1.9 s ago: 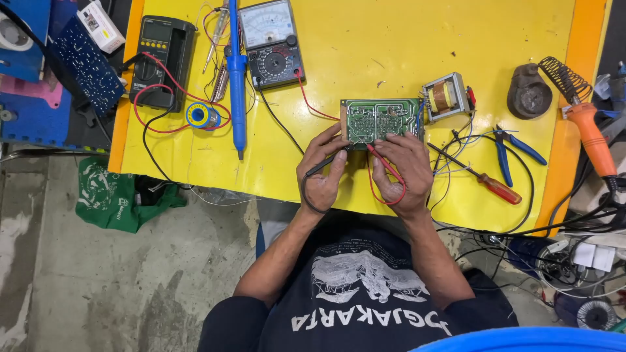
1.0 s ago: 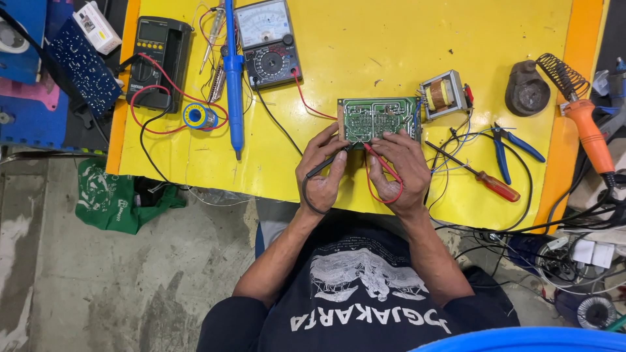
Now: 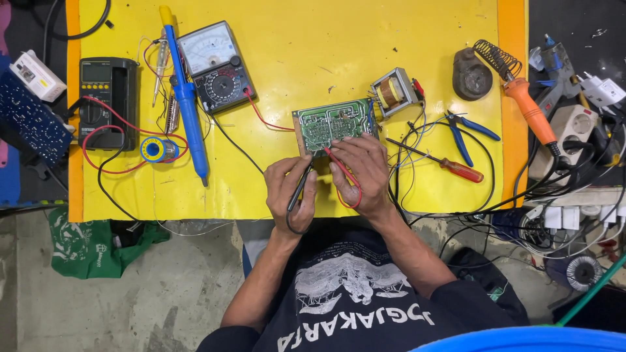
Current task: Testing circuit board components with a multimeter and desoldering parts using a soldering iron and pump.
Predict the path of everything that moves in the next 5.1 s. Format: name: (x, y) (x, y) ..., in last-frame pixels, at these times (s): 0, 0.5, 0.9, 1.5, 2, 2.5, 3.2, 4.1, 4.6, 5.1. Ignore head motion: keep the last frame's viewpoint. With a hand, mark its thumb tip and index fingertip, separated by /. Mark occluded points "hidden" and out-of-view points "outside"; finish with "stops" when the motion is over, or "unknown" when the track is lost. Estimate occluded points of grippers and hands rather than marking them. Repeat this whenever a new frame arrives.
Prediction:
left hand: (315, 173)/(310, 159) (305, 166)/(300, 152) stops

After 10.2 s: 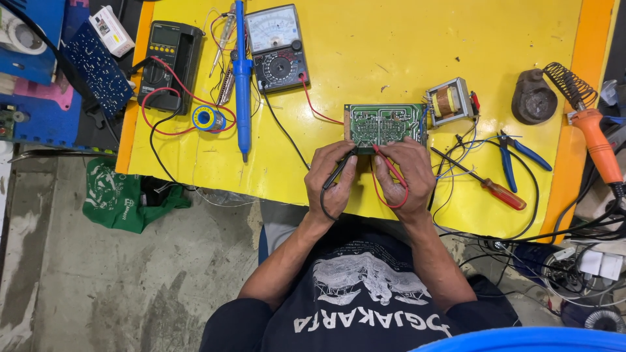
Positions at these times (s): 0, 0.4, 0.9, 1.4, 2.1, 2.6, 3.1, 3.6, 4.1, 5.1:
black multimeter probe: (337, 170) (339, 169) (338, 168) (339, 166) (343, 166) (344, 162) stops
red multimeter probe: (389, 164) (387, 159) (386, 157) (386, 157) (387, 156) (385, 153) (385, 152) stops
left hand: (354, 158)/(354, 146) (353, 157)/(352, 143) (354, 157)/(353, 144) (354, 153)/(353, 141) (357, 152)/(355, 141) (358, 150)/(356, 136) stops
right hand: (376, 157)/(379, 150) (371, 149)/(375, 144) (370, 148)/(374, 143) (371, 147)/(375, 142) (373, 146)/(377, 141) (372, 143)/(376, 138) (372, 144)/(375, 137) (372, 144)/(375, 137) (368, 138)/(372, 132) (367, 140)/(371, 132)

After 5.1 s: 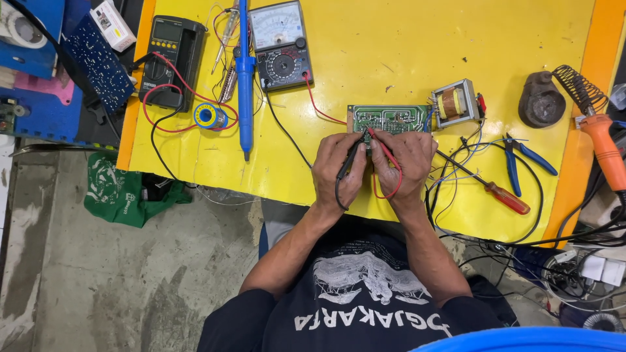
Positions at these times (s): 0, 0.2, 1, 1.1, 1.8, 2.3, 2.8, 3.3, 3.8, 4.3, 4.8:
red multimeter probe: (385, 150) (385, 148) (397, 150) stops
right hand: (371, 141)/(375, 132) (372, 140)/(377, 133) (380, 139)/(384, 133) stops

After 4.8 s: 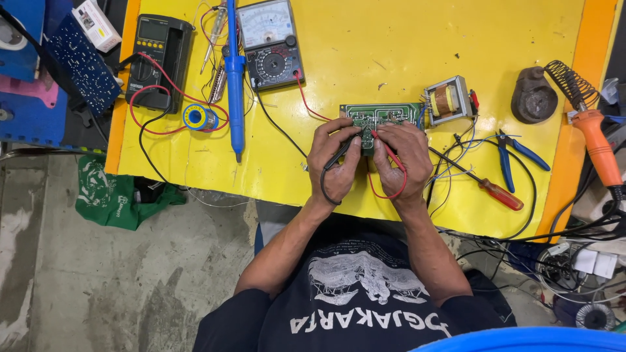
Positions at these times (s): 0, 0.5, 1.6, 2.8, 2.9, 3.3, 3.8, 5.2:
green circuit board: (381, 128) (381, 128) (381, 128) (381, 128) (383, 130) (385, 129) (394, 119) (385, 118)
black multimeter probe: (338, 154) (338, 154) (333, 152) (323, 160) (318, 163) (324, 160) (325, 147) (317, 118)
red multimeter probe: (388, 151) (390, 152) (390, 153) (416, 156) (431, 153) (439, 140) (436, 144) (439, 149)
left hand: (356, 140)/(358, 129) (357, 141)/(358, 129) (353, 139)/(357, 130) (339, 145)/(341, 133) (333, 147)/(335, 134) (343, 146)/(344, 135) (345, 133)/(350, 122) (330, 105)/(342, 93)
right hand: (372, 140)/(376, 134) (373, 141)/(377, 135) (374, 142)/(378, 136) (402, 143)/(407, 135) (423, 141)/(428, 131) (419, 135)/(437, 115) (420, 132)/(433, 119) (422, 138)/(437, 124)

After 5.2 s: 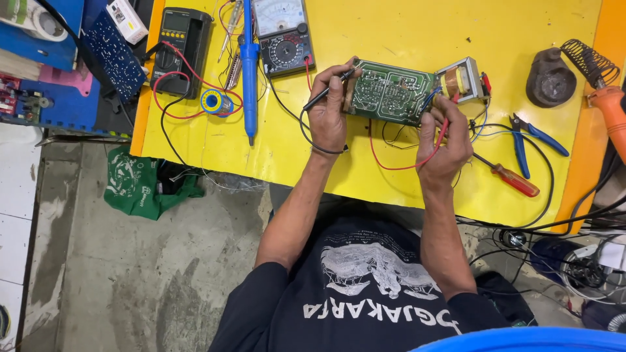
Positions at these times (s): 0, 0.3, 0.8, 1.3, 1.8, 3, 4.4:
black multimeter probe: (324, 94) (322, 96) (326, 127) (341, 127) stops
red multimeter probe: (445, 124) (421, 113) (414, 95) (403, 114) (404, 113) stops
left hand: (336, 80)/(348, 70) (332, 86)/(345, 72) (348, 114)/(355, 102) (361, 116)/(362, 104) stops
right hand: (428, 114)/(443, 99) (415, 107)/(442, 74) (401, 83)/(408, 69) (385, 104)/(386, 100) stops

